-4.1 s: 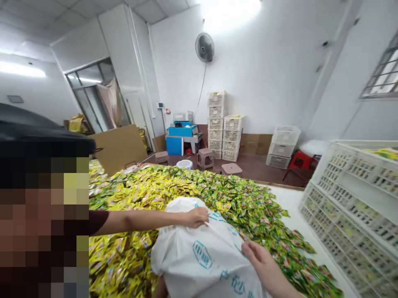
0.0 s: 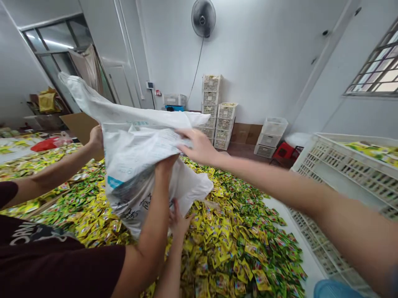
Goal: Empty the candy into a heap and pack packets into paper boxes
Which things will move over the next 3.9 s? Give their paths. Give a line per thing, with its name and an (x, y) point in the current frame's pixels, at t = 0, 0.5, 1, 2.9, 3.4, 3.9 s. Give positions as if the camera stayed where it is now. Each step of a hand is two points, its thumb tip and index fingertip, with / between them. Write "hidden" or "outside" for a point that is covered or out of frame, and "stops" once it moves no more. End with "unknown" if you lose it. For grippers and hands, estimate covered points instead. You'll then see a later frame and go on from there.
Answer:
white woven sack with blue print: (143, 161) (141, 177) stops
heap of yellow candy packets: (202, 232) (186, 215) (169, 200) (201, 222) (203, 220) (206, 212)
left hand: (205, 229)/(205, 220) (166, 205)/(157, 202) unknown
right hand: (180, 149)/(175, 139) (187, 209)/(198, 192) (160, 193)/(164, 181) (230, 209)/(230, 206) outside/(225, 266) (228, 229)/(228, 220)

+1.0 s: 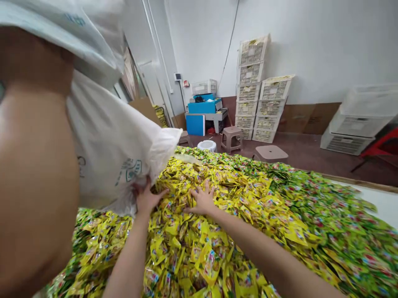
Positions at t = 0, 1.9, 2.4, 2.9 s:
heap of yellow candy packets: (196, 219) (252, 278) (253, 268) (258, 251)
right hand: (181, 211)/(188, 189) (337, 289)/(322, 267) outside outside/(311, 288)

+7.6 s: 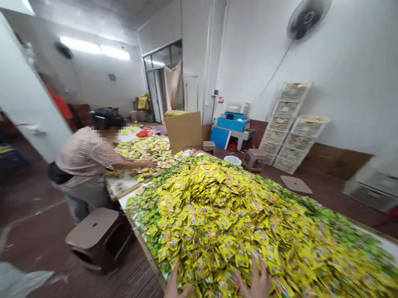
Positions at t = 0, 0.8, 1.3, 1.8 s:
heap of yellow candy packets: (224, 223) (215, 190) (206, 179) (204, 180)
right hand: (241, 271)/(254, 253) (211, 202)/(223, 191) (204, 178)/(214, 169) (210, 165)/(217, 161)

